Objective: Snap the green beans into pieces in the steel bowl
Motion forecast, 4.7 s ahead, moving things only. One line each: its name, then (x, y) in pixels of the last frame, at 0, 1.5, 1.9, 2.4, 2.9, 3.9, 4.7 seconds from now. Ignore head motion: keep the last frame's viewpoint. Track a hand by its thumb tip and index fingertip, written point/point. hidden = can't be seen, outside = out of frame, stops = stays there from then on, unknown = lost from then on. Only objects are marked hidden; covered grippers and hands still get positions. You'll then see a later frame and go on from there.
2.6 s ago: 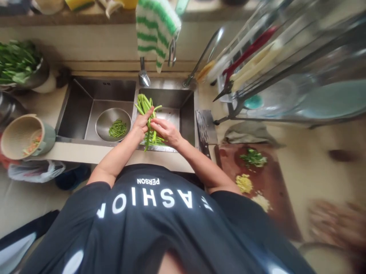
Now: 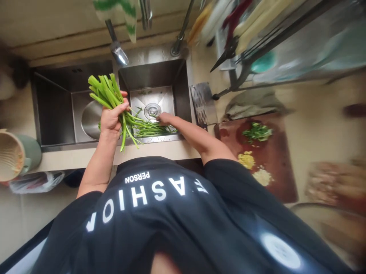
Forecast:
bunch of long green beans: (112, 103) (150, 112) (154, 101) (151, 107) (142, 102) (140, 103) (137, 97)
left hand: (131, 101)/(125, 95) (153, 115)/(154, 110) (157, 108)/(155, 103) (165, 112)/(160, 103) (159, 103)/(152, 96) (154, 105)/(150, 99) (152, 91)/(148, 95)
right hand: (160, 127)/(158, 123) (160, 114)/(163, 115) (171, 81)/(165, 96) (172, 61)/(152, 63) (157, 71)/(149, 68) (151, 85)/(148, 82) (199, 135)/(209, 123)

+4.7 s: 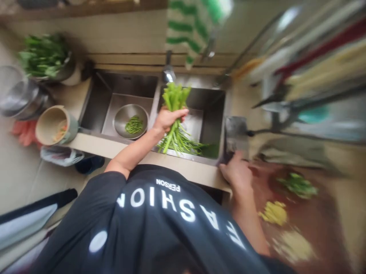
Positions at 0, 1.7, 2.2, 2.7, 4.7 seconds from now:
bunch of long green beans: (174, 109) hidden hidden (80, 183) (168, 97)
steel cleaver with black handle: (236, 137) (69, 172) (73, 169) (72, 174) (220, 109)
right hand: (221, 163)/(235, 155) (99, 166)/(88, 160) (99, 164)/(90, 159) (101, 166)/(89, 163) (221, 115)/(223, 115)

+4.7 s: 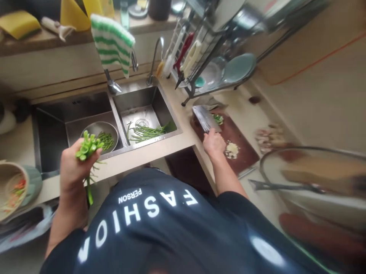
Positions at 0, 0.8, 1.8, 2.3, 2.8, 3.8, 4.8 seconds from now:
bunch of long green beans: (88, 152) (116, 119) (140, 121) (139, 125) (137, 131) stops
single long green bean: hidden hidden hidden hidden (134, 108) (97, 130) (97, 135)
left hand: (106, 145)/(100, 143) (127, 114)/(122, 113) (141, 114)/(136, 113) (133, 116)/(132, 117) (137, 111)/(136, 109) (86, 126)/(84, 125) (86, 128)/(84, 128)
right hand: (204, 134)/(210, 132) (161, 121)/(158, 117) (148, 122)/(147, 123) unknown

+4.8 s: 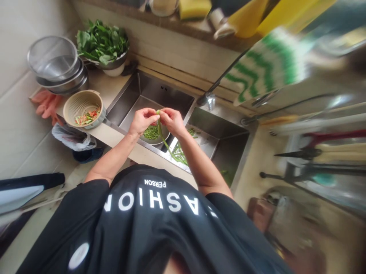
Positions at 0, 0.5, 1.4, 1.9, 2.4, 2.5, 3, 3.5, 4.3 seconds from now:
left hand: (160, 117)/(157, 115) (158, 118)/(158, 116) (157, 120)/(156, 117) (159, 123)/(157, 120) (160, 125)/(157, 122) (161, 125)/(158, 122) (157, 120)/(154, 118) (159, 123)/(157, 120) (161, 122)/(158, 120)
right hand: (158, 112)/(155, 117) (159, 110)/(157, 116) (159, 119)/(155, 123) (160, 120)/(156, 122) (161, 124)/(158, 125) (161, 124)/(159, 126) (158, 121)/(158, 123) (160, 122)/(157, 124) (160, 116)/(158, 120)

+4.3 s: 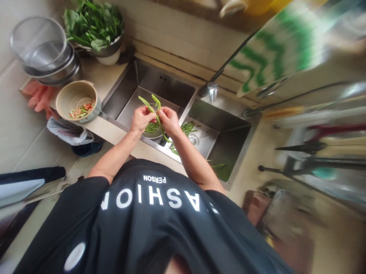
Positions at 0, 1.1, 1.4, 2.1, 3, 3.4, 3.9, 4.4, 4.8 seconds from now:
single long green bean: (158, 116) (188, 112) (164, 108) (164, 114) (176, 108) (161, 114) (165, 110) (164, 112) (161, 118)
left hand: (157, 114)/(154, 112) (136, 108)/(131, 109) (162, 124)/(160, 122) (155, 116)/(156, 118) (152, 110)/(155, 109) (156, 118)/(155, 119) (149, 108)/(151, 114) (149, 109)/(150, 105) (156, 113)/(158, 117)
right hand: (157, 108)/(155, 113) (191, 97)/(187, 103) (155, 113)/(157, 112) (159, 118)/(157, 121) (165, 107)/(167, 109) (162, 117)/(159, 118) (155, 110)/(154, 113) (161, 113)/(159, 117) (161, 119)/(159, 122)

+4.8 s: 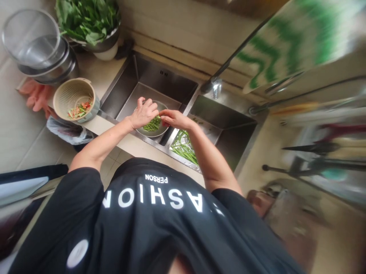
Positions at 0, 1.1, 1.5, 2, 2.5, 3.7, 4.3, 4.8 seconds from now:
single long green bean: (161, 116) (160, 115) (163, 117) (162, 116) (159, 114) (158, 118) (167, 111) (157, 117)
left hand: (156, 112)/(158, 115) (156, 112)/(155, 115) (158, 115)/(160, 114) (157, 116)/(160, 114) (158, 113)/(154, 119) (156, 119)/(156, 118) (152, 106)/(151, 110) (154, 116)/(157, 115)
right hand: (161, 118)/(159, 121) (158, 112)/(159, 117) (161, 111)/(158, 111) (164, 117)/(160, 118) (160, 112)/(159, 117) (161, 117)/(161, 119) (165, 110)/(163, 111) (159, 120)/(158, 123)

